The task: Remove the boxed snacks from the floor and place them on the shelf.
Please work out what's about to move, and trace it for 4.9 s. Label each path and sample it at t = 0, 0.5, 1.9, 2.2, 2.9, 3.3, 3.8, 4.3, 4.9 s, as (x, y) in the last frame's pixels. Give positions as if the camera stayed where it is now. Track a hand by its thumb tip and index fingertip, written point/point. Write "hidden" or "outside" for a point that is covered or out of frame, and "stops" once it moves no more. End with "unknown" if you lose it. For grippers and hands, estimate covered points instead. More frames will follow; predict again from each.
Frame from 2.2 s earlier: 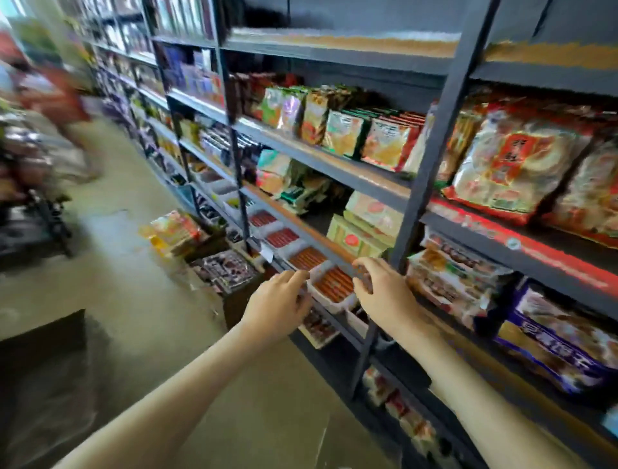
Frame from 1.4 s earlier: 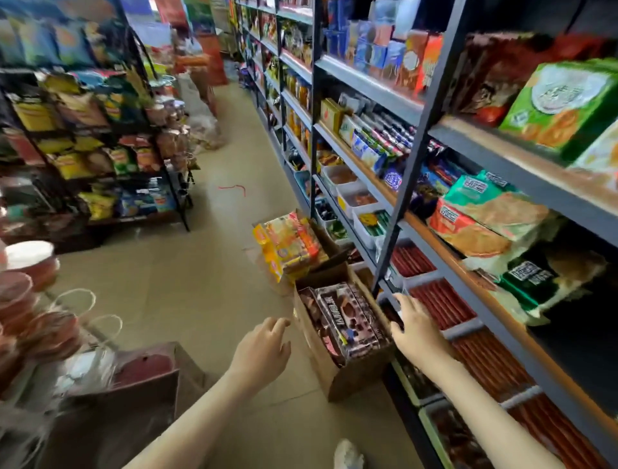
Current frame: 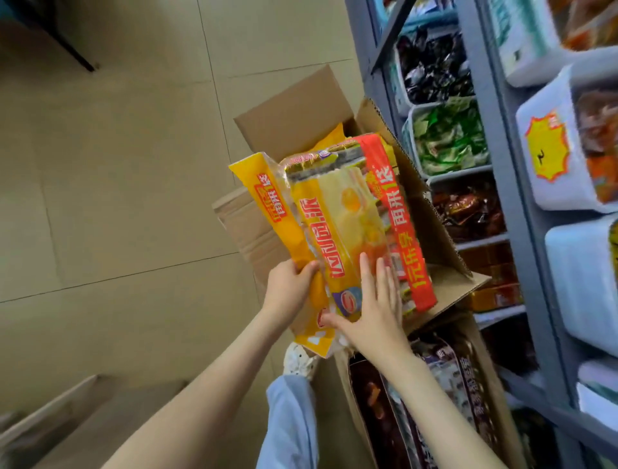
yellow egg-pie snack pack: (338, 237) (378, 255) hidden hidden hidden hidden hidden hidden hidden
left hand: (314, 258)/(316, 273) (442, 323)/(419, 361) unknown
right hand: (319, 312)/(371, 250) (390, 355)/(453, 283) unknown

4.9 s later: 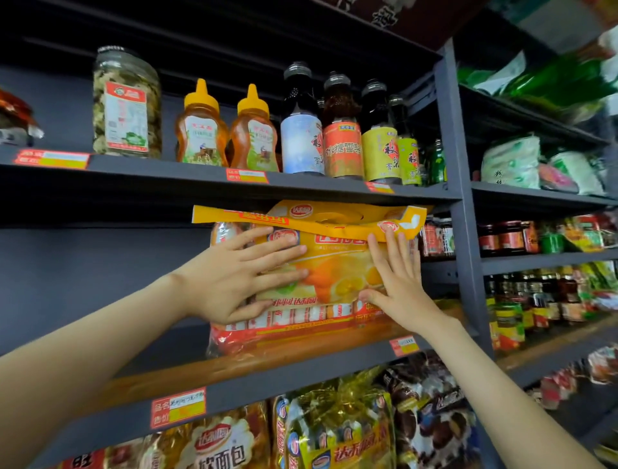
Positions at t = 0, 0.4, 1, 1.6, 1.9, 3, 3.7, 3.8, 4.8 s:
yellow egg-pie snack pack: (311, 278) (345, 272) (356, 265) (372, 249) stops
left hand: (278, 293)/(306, 260) (319, 283)/(343, 253) (334, 282)/(342, 245) (170, 398)/(180, 352) unknown
right hand: (354, 289)/(371, 234) (388, 280)/(399, 238) (355, 298)/(388, 234) (219, 388)/(221, 344) unknown

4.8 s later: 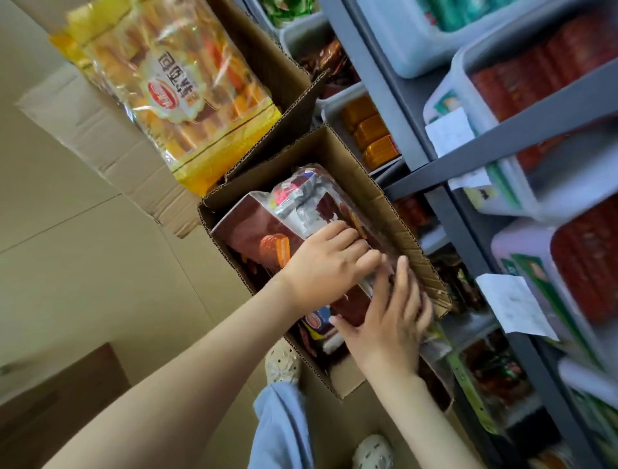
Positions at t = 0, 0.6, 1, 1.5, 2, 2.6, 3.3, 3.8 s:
brown chocolate-pie snack pack: (323, 256) (430, 459) hidden hidden hidden hidden hidden hidden
left hand: (372, 247)/(360, 255) outside unknown
right hand: (333, 316)/(389, 258) outside unknown

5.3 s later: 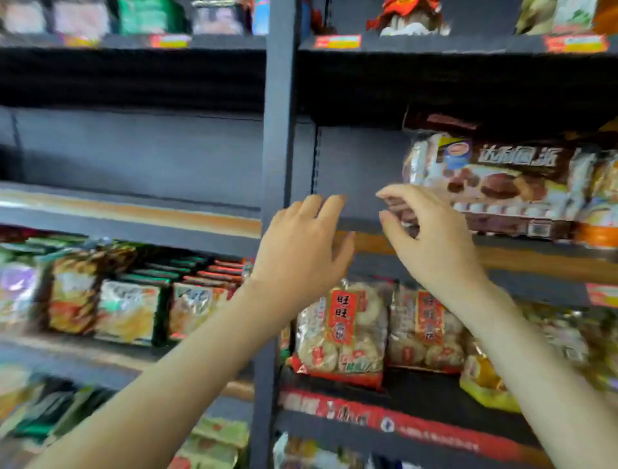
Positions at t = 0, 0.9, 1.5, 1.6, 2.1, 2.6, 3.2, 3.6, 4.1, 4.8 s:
brown chocolate-pie snack pack: hidden outside outside outside outside outside outside outside outside (500, 183)
left hand: (351, 231)/(339, 205) outside outside outside outside outside outside outside (417, 354)/(424, 205) (505, 160)/(491, 124)
right hand: (382, 211)/(374, 194) outside outside outside outside outside outside outside unknown

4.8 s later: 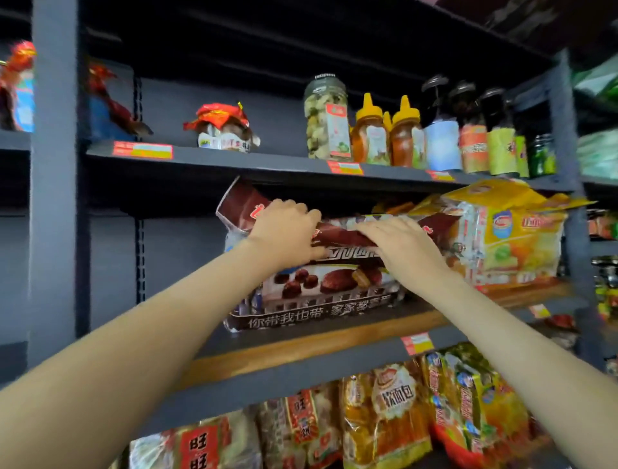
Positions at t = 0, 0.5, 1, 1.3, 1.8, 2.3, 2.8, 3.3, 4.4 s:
brown chocolate-pie snack pack: (328, 266) (300, 265) (314, 264) (318, 256) (295, 294) stops
left hand: (327, 246)/(310, 216) (267, 308)/(305, 244) (304, 295)/(327, 241) (308, 269)/(307, 236) outside unknown
right hand: (386, 254)/(361, 224) (336, 307)/(312, 243) (367, 280)/(332, 237) (339, 276)/(327, 243) outside unknown

